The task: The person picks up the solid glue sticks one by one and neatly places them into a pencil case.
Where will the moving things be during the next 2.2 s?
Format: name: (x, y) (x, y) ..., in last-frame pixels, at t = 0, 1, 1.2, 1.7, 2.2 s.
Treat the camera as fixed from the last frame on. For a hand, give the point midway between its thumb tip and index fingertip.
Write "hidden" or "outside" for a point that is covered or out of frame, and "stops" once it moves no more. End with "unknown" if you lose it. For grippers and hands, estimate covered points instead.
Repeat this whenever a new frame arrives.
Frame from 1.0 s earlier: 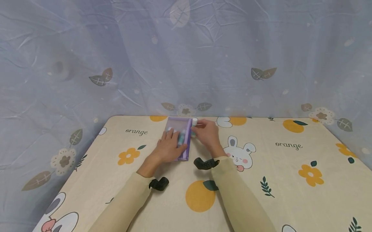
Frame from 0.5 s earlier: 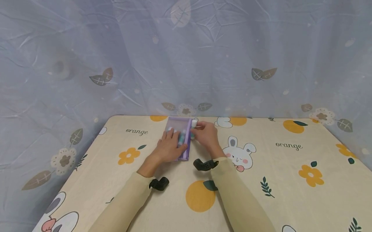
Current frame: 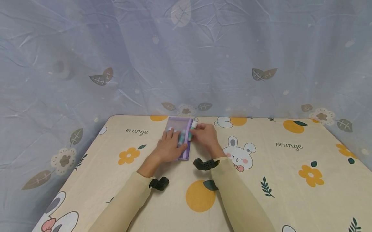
green glue stick with white cap: (192, 131) (189, 134) (184, 135) stops
right hand: (190, 129) (187, 133) stops

